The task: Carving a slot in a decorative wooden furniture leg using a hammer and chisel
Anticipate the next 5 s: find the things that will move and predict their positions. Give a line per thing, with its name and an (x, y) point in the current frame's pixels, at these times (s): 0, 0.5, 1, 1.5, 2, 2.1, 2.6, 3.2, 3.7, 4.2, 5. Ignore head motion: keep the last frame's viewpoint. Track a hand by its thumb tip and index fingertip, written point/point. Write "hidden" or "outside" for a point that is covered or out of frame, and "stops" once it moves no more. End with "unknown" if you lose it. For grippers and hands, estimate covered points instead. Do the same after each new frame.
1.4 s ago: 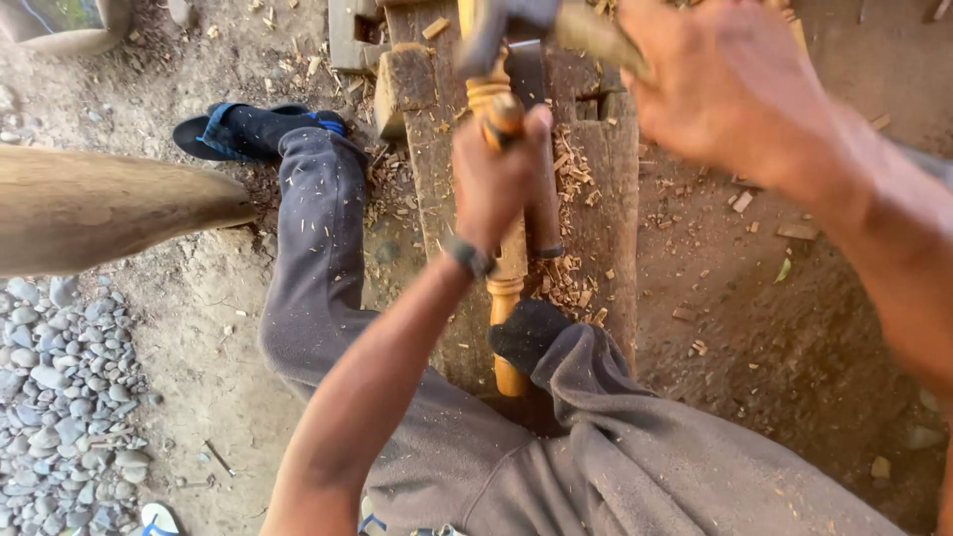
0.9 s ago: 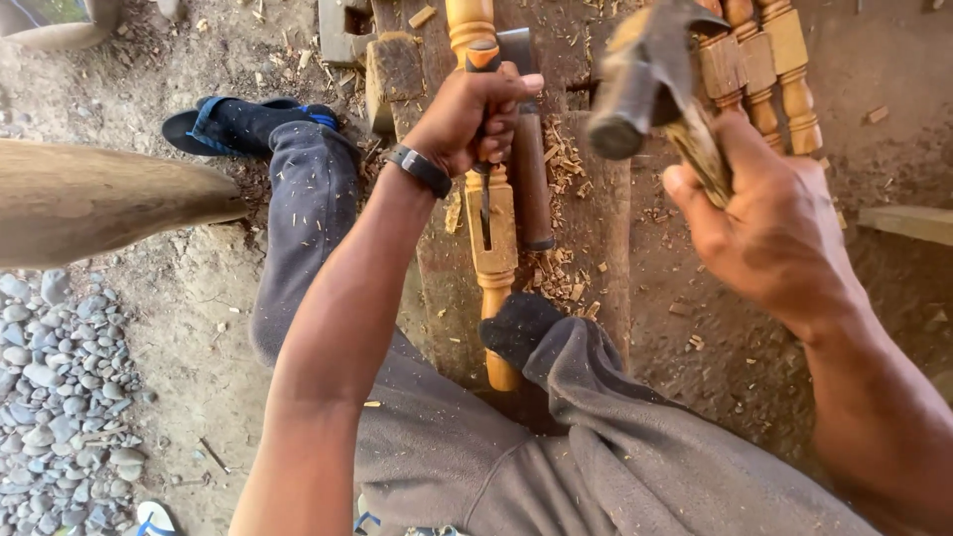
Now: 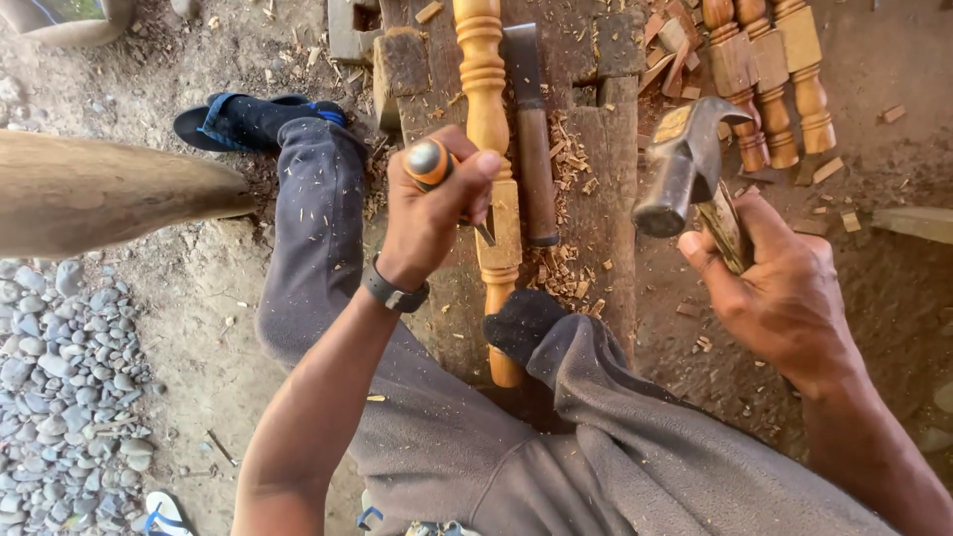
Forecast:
claw hammer with wooden handle: (718, 220) (719, 314) (625, 293) (712, 285) (677, 288) (655, 301) (603, 288) (679, 277) (704, 277) (714, 281) (717, 284)
chisel with orange and black handle: (450, 186) (527, 273) (508, 279) (472, 186) (486, 274) (492, 289) (482, 268) (441, 139) (438, 160) (515, 291) (512, 319)
left hand: (493, 165)/(487, 179) (578, 264)/(545, 287) (556, 305)/(550, 278) (525, 172)/(509, 196) (536, 278)/(506, 288) (532, 309)/(516, 294) (522, 304)/(499, 281) (486, 94)/(478, 109) (478, 155)/(452, 128) (556, 314)/(535, 306) (560, 383)/(541, 387)
right hand: (697, 245)/(699, 210) (713, 303)/(725, 298) (658, 277)/(661, 286) (711, 286)/(722, 286) (694, 287)/(682, 265) (675, 281)/(673, 267) (633, 267)/(642, 275) (687, 265)/(687, 265) (713, 279)/(716, 266) (715, 277)/(724, 270) (713, 287)/(722, 280)

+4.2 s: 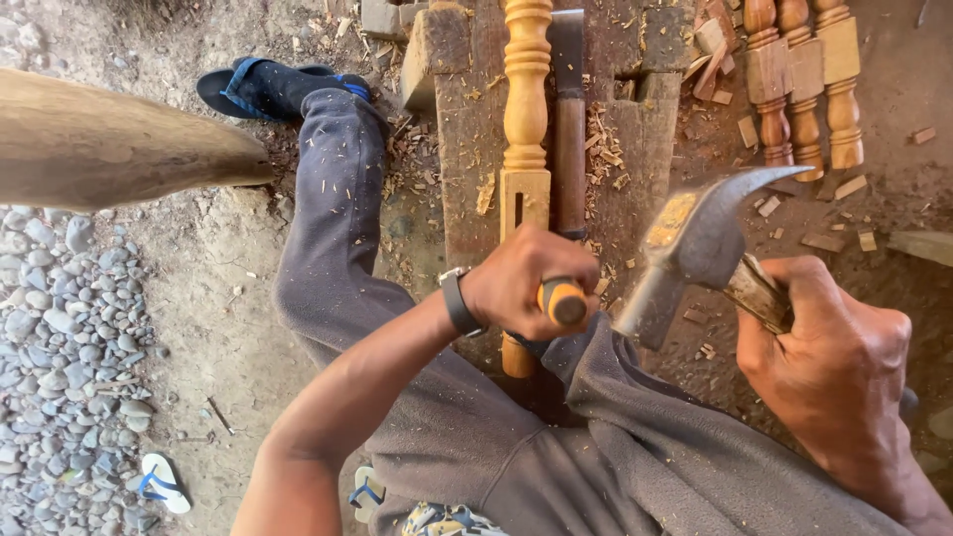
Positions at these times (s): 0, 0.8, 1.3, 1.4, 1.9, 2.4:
claw hammer with wooden handle: (756, 292) (762, 295) (744, 285) (744, 287) (725, 231) (747, 279)
chisel with orange and black handle: (548, 286) (537, 314) (527, 301) (527, 294) (515, 408) (501, 419)
left hand: (589, 312)/(567, 302) (582, 382)/(562, 384) (572, 364)/(555, 354) (573, 343)/(550, 338) (563, 431)/(547, 434) (510, 418)/(531, 438)
right hand: (755, 288)/(768, 282) (756, 298)/(768, 292) (748, 283)/(753, 272) (745, 276)/(753, 274) (692, 235)/(716, 233) (849, 256)/(871, 229)

